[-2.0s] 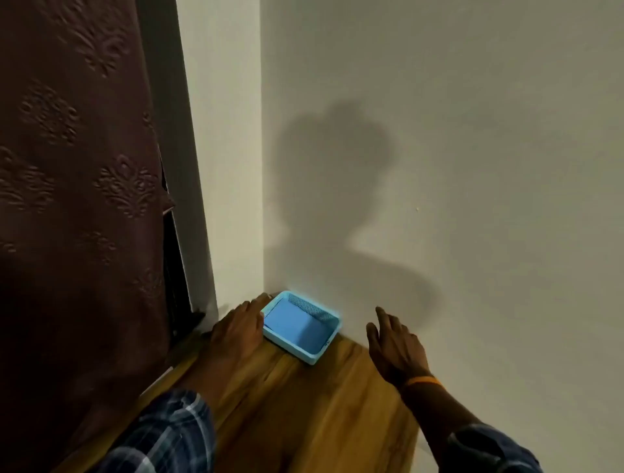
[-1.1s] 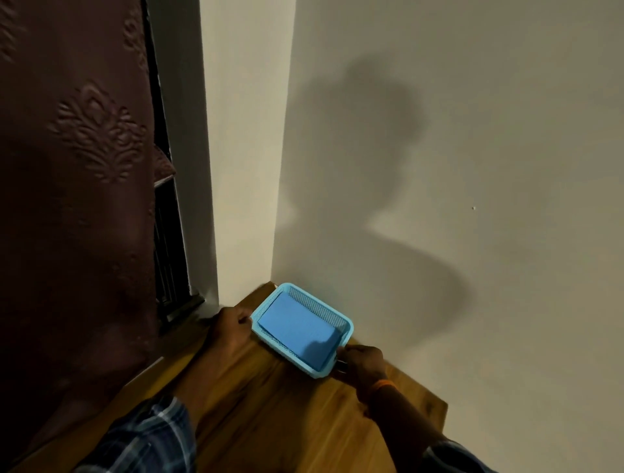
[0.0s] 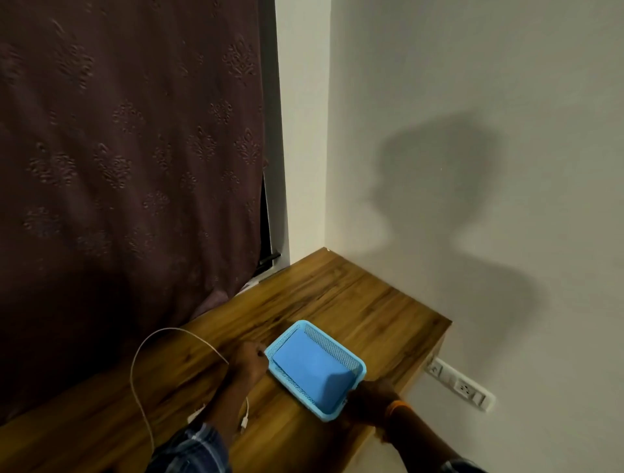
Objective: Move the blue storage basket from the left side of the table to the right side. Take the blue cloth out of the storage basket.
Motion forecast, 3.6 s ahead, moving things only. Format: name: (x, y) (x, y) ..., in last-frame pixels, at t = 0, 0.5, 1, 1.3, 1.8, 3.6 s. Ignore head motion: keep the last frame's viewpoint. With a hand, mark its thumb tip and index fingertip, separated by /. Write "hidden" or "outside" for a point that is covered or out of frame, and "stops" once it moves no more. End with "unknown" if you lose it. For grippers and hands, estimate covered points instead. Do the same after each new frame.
blue cloth: (313, 369) (313, 369) (315, 379) (310, 373) (244, 295) (107, 458)
left hand: (260, 358)/(266, 355) (291, 343)/(293, 332) (307, 359)/(312, 350) (307, 356)/(320, 344) (240, 272)/(242, 264) outside/(97, 460)
right hand: (350, 391)/(356, 393) (353, 372)/(364, 370) (330, 367)/(332, 366) (320, 354)/(321, 345) (259, 281)/(261, 274) (143, 417)/(141, 395)

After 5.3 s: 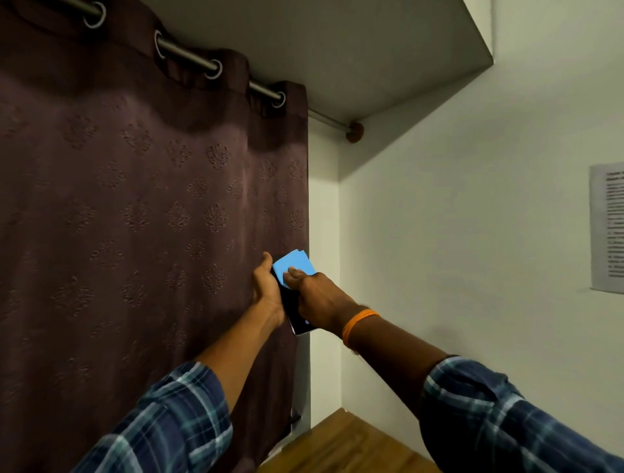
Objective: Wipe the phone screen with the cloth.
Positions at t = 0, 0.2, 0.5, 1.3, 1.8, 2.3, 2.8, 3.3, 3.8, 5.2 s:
blue cloth: (294, 267) (299, 278) (315, 313) (296, 266) (316, 285) (342, 356) (326, 241) (302, 288) (347, 369) (321, 281)
black smartphone: hidden (288, 277) (292, 274) (315, 313) (300, 289) (304, 272) (306, 300) (287, 308) (283, 297) (304, 324)
right hand: (303, 297)/(287, 275) (307, 309)/(292, 285) (332, 337)/(312, 318) (324, 287)/(300, 255) (335, 322)/(305, 287) (380, 353)/(340, 330) (358, 271)/(336, 232) (308, 325)/(285, 291) (348, 391)/(323, 378) (313, 327)/(297, 284)

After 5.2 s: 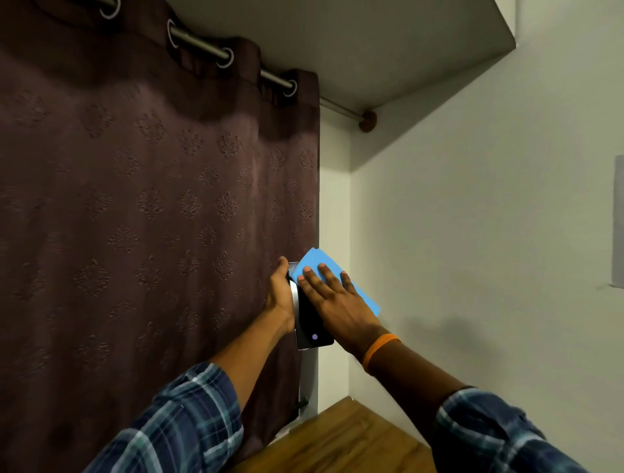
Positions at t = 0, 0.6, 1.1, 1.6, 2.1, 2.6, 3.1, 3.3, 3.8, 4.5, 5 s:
blue cloth: (327, 270) (322, 274) (319, 267) (318, 290) (330, 295) (334, 292) (349, 308) (346, 277) (324, 277) (328, 280) (310, 287)
black smartphone: (309, 311) (303, 306) (314, 318) (299, 311) (306, 316) (304, 319) (299, 322) (309, 322) (319, 329) (313, 325) (302, 321)
left hand: (286, 257)/(321, 270) (281, 260)/(315, 268) (292, 269)/(324, 274) (276, 265)/(307, 279) (287, 268)/(314, 286) (280, 274)/(310, 286) (279, 274)/(308, 294) (286, 276)/(317, 292) (292, 277)/(326, 283) (286, 278)/(320, 285) (278, 273)/(310, 282)
right hand: (317, 315)/(303, 272) (322, 311)/(304, 279) (321, 290)/(309, 261) (323, 330)/(301, 296) (325, 331)/(306, 295) (347, 264)/(345, 259) (350, 286)/(347, 279) (350, 279)/(342, 260) (323, 310)/(312, 280) (324, 305)/(315, 277) (310, 329)/(297, 298)

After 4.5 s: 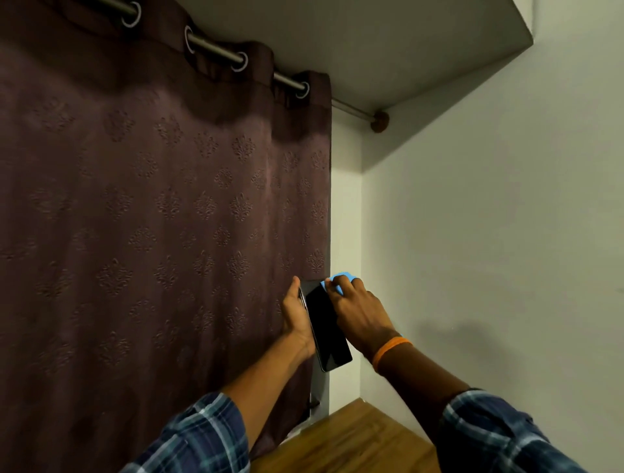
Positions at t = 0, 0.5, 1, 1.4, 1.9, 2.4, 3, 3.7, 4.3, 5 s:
blue cloth: (341, 280) (323, 287) (328, 291) (339, 292) (337, 300) (331, 316) (345, 321) (363, 319) (312, 274) (378, 394)
black smartphone: (326, 325) (315, 321) (310, 312) (317, 318) (311, 312) (301, 307) (302, 312) (303, 315) (314, 330) (297, 315)
left hand: (300, 278)/(333, 285) (292, 273)/(323, 282) (289, 272)/(316, 279) (290, 274)/(323, 282) (283, 270)/(317, 278) (274, 275)/(310, 282) (268, 282)/(304, 283) (265, 277)/(301, 282) (303, 277)/(311, 288) (278, 267)/(287, 284)
right hand: (337, 305)/(328, 278) (324, 329)/(310, 297) (318, 337)/(308, 303) (342, 332)/(325, 297) (347, 340)/(326, 308) (339, 356)/(320, 326) (351, 354)/(331, 331) (373, 356)/(353, 329) (317, 295)/(306, 267) (355, 346)/(324, 331)

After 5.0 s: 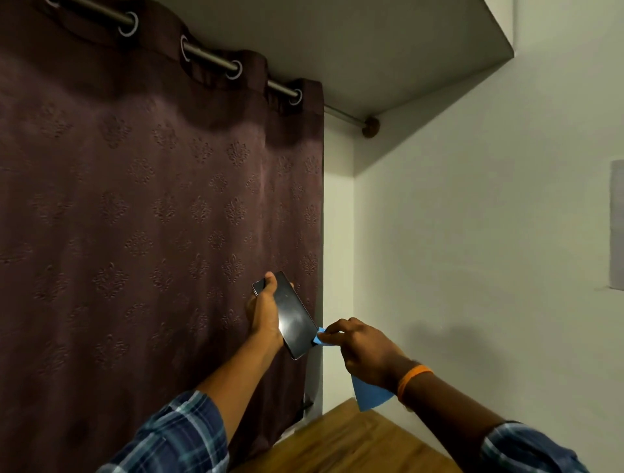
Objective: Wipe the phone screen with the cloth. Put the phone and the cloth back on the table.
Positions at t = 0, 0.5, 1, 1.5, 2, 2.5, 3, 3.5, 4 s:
blue cloth: (369, 390) (353, 340) (311, 278) (332, 340) (299, 315) (322, 436) outside outside outside
black smartphone: (291, 316) (310, 326) (305, 326) (295, 331) (298, 341) (267, 388) outside outside outside
left hand: (272, 270)/(281, 286) (322, 298)/(312, 296) (318, 310)/(313, 292) (275, 277)/(307, 292) (271, 291)/(307, 311) (271, 350)/(271, 363) outside outside outside
right hand: (347, 344)/(317, 330) (339, 296)/(319, 282) (317, 307)/(303, 283) (317, 297)/(302, 276) (309, 343)/(291, 318) (311, 404)/(300, 390) outside outside outside

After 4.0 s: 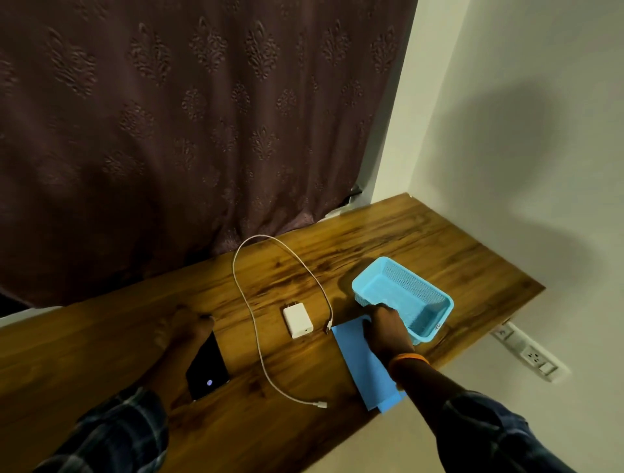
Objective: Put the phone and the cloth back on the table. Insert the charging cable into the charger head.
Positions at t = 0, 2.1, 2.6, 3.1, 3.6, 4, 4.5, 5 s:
black smartphone: (205, 365) (191, 331) hidden hidden hidden hidden hidden hidden
white charger head: (297, 320) (283, 309) (256, 87) outside outside outside outside outside
white charging cable: (234, 265) (235, 264) (299, 243) (459, 132) (400, 117) (401, 137) (433, 147) (407, 168)
left hand: (215, 314)/(186, 310) (288, 327)/(289, 300) (274, 117)/(265, 70) outside outside outside outside outside
right hand: (370, 317)/(368, 315) (319, 299)/(317, 297) (365, 87)/(355, 87) outside outside outside outside outside

